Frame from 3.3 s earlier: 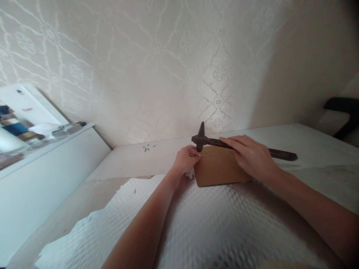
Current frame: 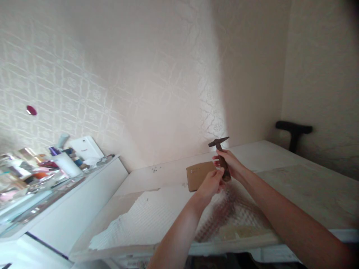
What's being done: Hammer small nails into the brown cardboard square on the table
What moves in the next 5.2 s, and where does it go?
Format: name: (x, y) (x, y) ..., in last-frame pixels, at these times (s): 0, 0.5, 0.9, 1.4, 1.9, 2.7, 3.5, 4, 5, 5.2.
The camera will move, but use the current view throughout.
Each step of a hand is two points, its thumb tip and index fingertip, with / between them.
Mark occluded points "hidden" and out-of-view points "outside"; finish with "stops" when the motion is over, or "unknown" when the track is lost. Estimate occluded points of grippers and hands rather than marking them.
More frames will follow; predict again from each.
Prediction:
dark wooden-handled hammer: (222, 158) (221, 147) (215, 156) (207, 161) stops
brown cardboard square: (200, 176) (204, 174) (202, 166) stops
left hand: (226, 166)/(226, 178) (212, 188)/(208, 184) (208, 178)/(204, 170) (207, 180)/(204, 174) stops
right hand: (213, 150)/(217, 153) (218, 154)/(217, 146) (217, 160)/(214, 155) (212, 167)/(205, 157) stops

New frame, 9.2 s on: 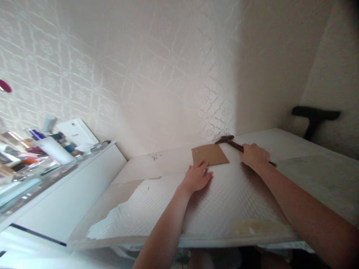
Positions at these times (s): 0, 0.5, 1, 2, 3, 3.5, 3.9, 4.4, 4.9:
brown cardboard square: (209, 155) (209, 155) (206, 156) (206, 155) (203, 164) stops
left hand: (212, 173)/(208, 163) (206, 166)/(206, 163) (174, 152)/(175, 150) (165, 150)/(167, 151) (192, 157)/(193, 155) (195, 161)/(195, 159) (192, 164)/(195, 159) (190, 164)/(194, 159) (193, 160)/(195, 159)
right hand: (242, 151)/(243, 150) (227, 150)/(222, 144) (216, 158)/(212, 158) (216, 158)/(212, 158) (216, 164)/(212, 162) stops

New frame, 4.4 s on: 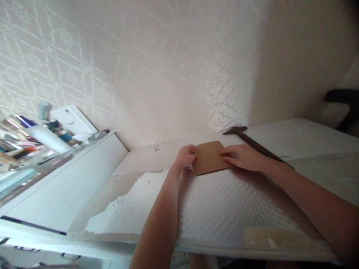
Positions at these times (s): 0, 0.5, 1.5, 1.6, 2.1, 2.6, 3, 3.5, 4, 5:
dark wooden-handled hammer: (257, 146) (257, 146) (257, 146) (257, 146) (257, 146) (251, 142) (245, 137) (226, 148) stops
left hand: (194, 156)/(199, 151) (197, 152)/(200, 152) (197, 149)/(197, 150) (197, 150)/(197, 151) (197, 152)/(197, 152) (198, 152)/(199, 151) (197, 149)/(198, 150) (193, 150)/(196, 147) (193, 151)/(196, 147) (196, 151)/(196, 147)
right hand: (224, 158)/(219, 155) (224, 158)/(219, 155) (224, 158)/(219, 156) (224, 158)/(219, 156) (224, 157)/(219, 155) (248, 145)/(250, 139) (247, 140)/(245, 129) (223, 152)/(213, 141) (225, 156)/(209, 144) (226, 154)/(211, 143)

